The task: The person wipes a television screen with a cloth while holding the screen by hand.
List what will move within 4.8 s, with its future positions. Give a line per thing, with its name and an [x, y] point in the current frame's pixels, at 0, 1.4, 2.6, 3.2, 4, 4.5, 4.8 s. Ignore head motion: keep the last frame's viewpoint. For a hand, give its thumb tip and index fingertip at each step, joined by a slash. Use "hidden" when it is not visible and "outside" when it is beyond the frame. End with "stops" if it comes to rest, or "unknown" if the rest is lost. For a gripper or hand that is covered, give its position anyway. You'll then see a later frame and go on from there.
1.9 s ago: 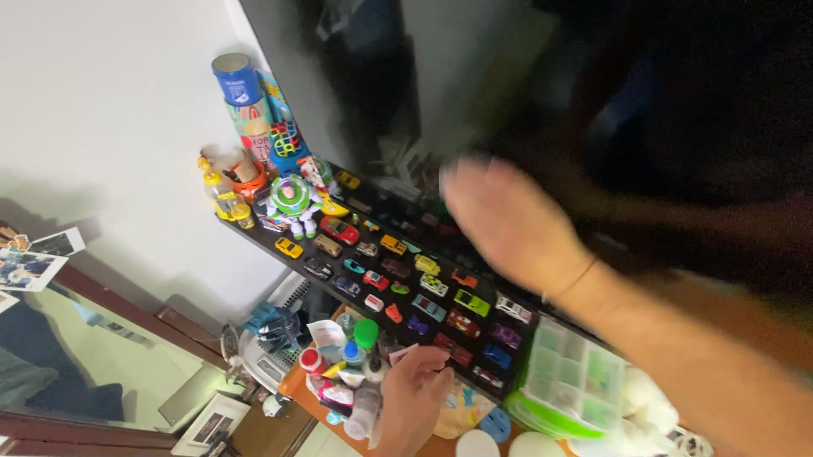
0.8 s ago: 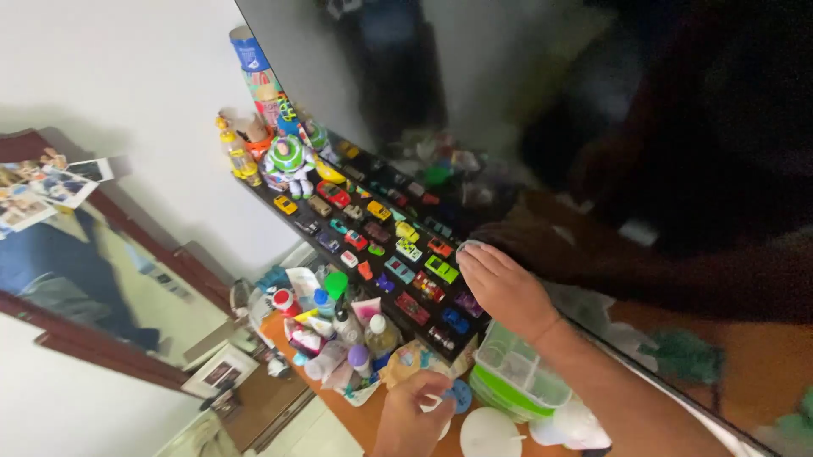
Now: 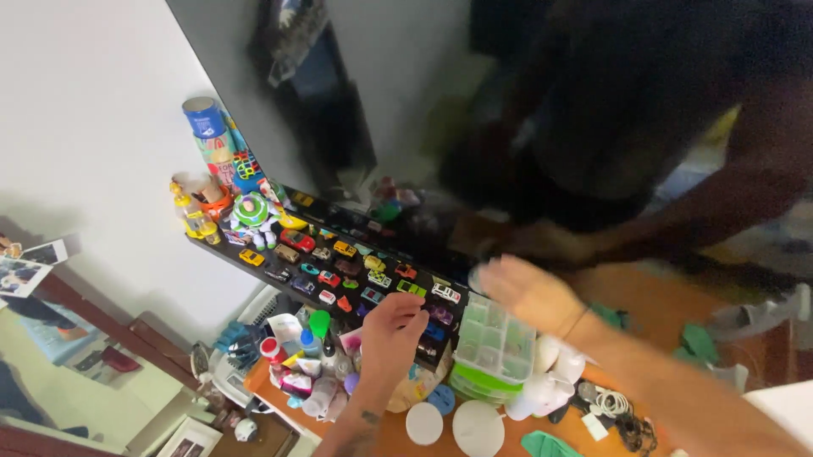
grey cleaning cloth: [480, 277] [591, 323] [562, 280] [491, 182] [383, 198] [322, 176] outside
left hand: [424, 316]/[421, 303] [467, 362]/[462, 347] [519, 402]/[512, 385] [465, 357]/[460, 339] [382, 292]/[380, 281] [356, 277]/[354, 268] [341, 278]/[340, 271]
right hand: [504, 292]/[484, 274] [607, 351]/[586, 323] [570, 309]/[562, 286] [505, 222]/[492, 192] [389, 213]/[378, 197] [331, 193]/[308, 171] [278, 36]/[250, 6]

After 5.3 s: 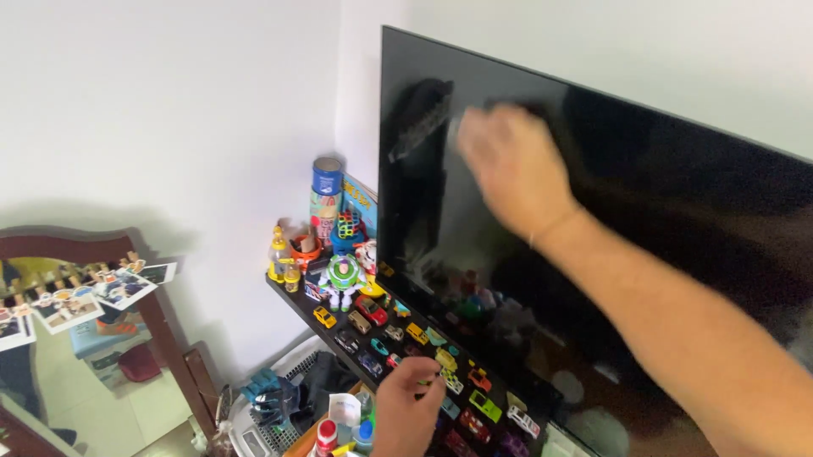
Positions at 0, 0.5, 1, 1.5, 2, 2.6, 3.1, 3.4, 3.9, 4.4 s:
grey cleaning cloth: [460, 129] [405, 173] [482, 77] outside outside outside outside outside outside outside
left hand: [440, 376]/[435, 365] [403, 382]/[398, 376] [439, 377]/[435, 363] [596, 364]/[592, 344] outside outside outside outside outside outside
right hand: [475, 172]/[464, 149] [419, 200]/[410, 184] [496, 112]/[486, 80] outside outside outside outside outside outside outside

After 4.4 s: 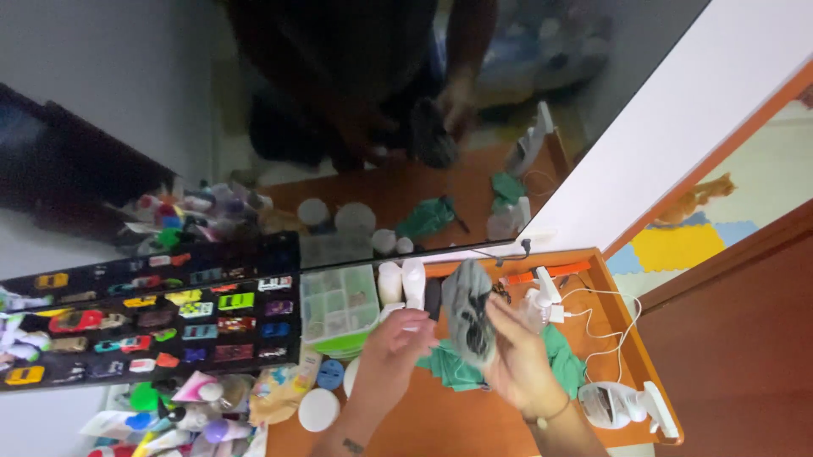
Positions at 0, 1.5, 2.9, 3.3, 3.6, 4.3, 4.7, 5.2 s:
grey cleaning cloth: [469, 308] [429, 333] [429, 331] [474, 337] [466, 349] [416, 311] [442, 362] [425, 331]
left hand: [429, 338]/[429, 324] [426, 358]/[413, 333] [353, 321]/[354, 308] [384, 317]/[380, 326] [426, 323]/[424, 320] [349, 283]/[366, 293] [378, 328]/[374, 300] [402, 320]/[408, 312]
right hand: [490, 308]/[477, 294] [444, 345]/[441, 342] [491, 322]/[477, 309] [497, 317]/[481, 312] [479, 318]/[457, 333] [525, 305]/[508, 301] [495, 326]/[487, 320] [451, 342]/[442, 327]

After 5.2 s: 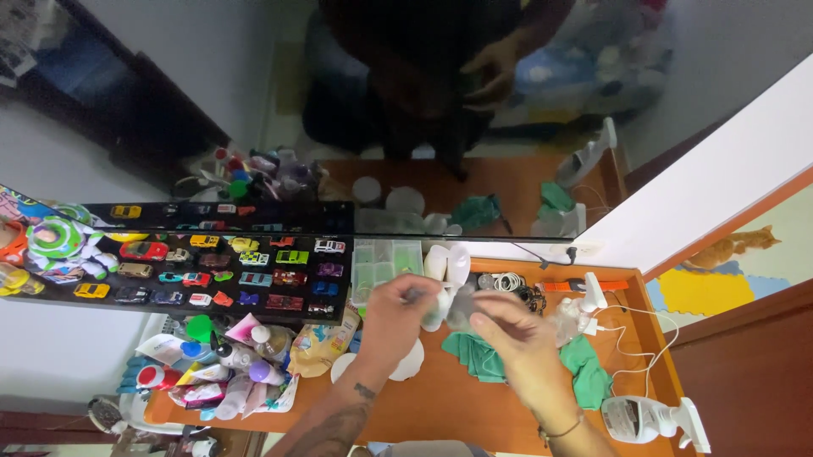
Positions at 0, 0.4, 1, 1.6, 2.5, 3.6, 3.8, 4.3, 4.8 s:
grey cleaning cloth: [455, 306] [462, 305] [461, 311] [461, 327] [449, 333] [453, 344] [443, 337] [443, 343] [465, 335]
left hand: [434, 294]/[440, 288] [453, 303]/[458, 291] [451, 311]/[445, 289] [447, 325]/[438, 310] [427, 334]/[421, 314] [437, 338]/[432, 315] [421, 339]/[425, 309] [426, 333]/[437, 297] [433, 337]/[446, 332]
right hand: [479, 319]/[472, 304] [472, 319]/[486, 311] [467, 326]/[465, 313] [477, 339]/[481, 322] [473, 330]/[471, 306] [492, 350]/[477, 341] [467, 356]/[463, 350] [462, 362]/[455, 349] [488, 308]/[476, 304]

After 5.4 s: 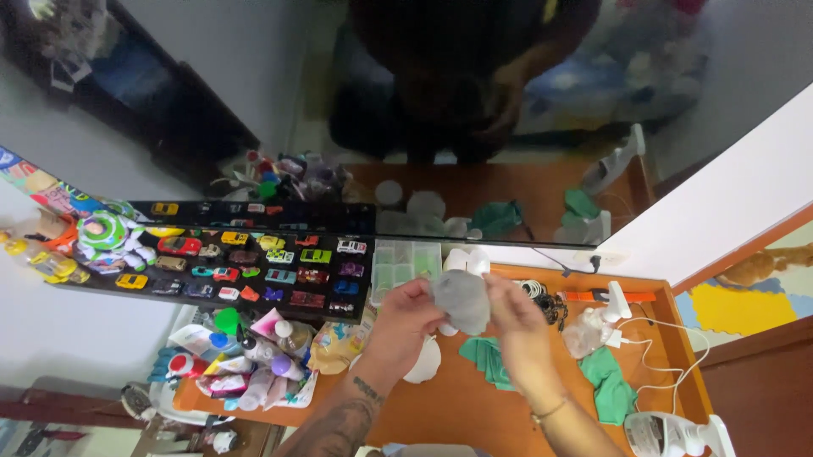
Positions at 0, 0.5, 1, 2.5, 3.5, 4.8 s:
grey cleaning cloth: [462, 301] [481, 292] [460, 285] outside outside [184, 127]
left hand: [442, 304]/[444, 294] [436, 302]/[434, 290] [440, 293]/[463, 303] outside outside outside
right hand: [489, 297]/[476, 283] [476, 298]/[478, 278] [464, 318]/[462, 274] outside outside [201, 139]/[162, 120]

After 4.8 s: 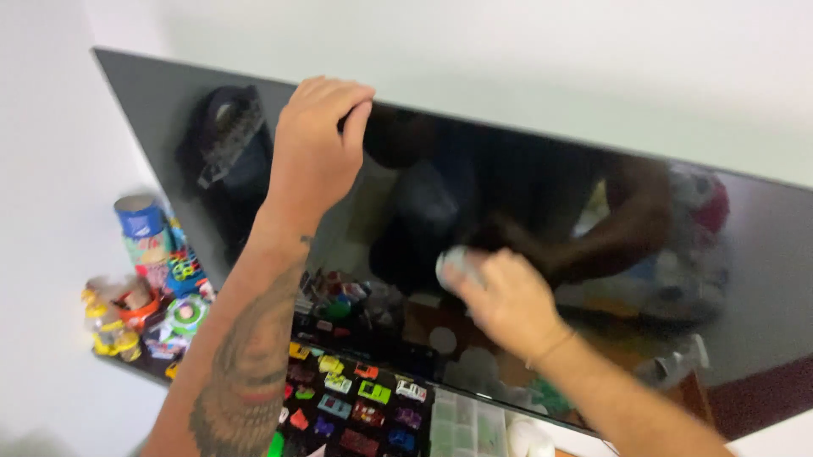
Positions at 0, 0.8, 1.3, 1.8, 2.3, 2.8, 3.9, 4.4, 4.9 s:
grey cleaning cloth: [457, 268] [348, 156] [260, 131] [228, 155] [257, 264] [234, 274] [161, 165] [264, 130] [215, 66]
left hand: [368, 102]/[372, 93] [229, 195]/[219, 175] [259, 291]/[247, 267] [195, 255]/[202, 250] [172, 215]/[219, 213] [171, 221]/[216, 223] [175, 220]/[219, 228] [175, 194]/[188, 192] [211, 190]/[198, 172]
right hand: [462, 279]/[446, 259] [348, 193]/[340, 176] [269, 162]/[260, 149] [244, 187]/[240, 176] [269, 278]/[267, 270] [244, 289]/[241, 281] [180, 182]/[187, 175] [275, 144]/[240, 122] [239, 88]/[205, 62]

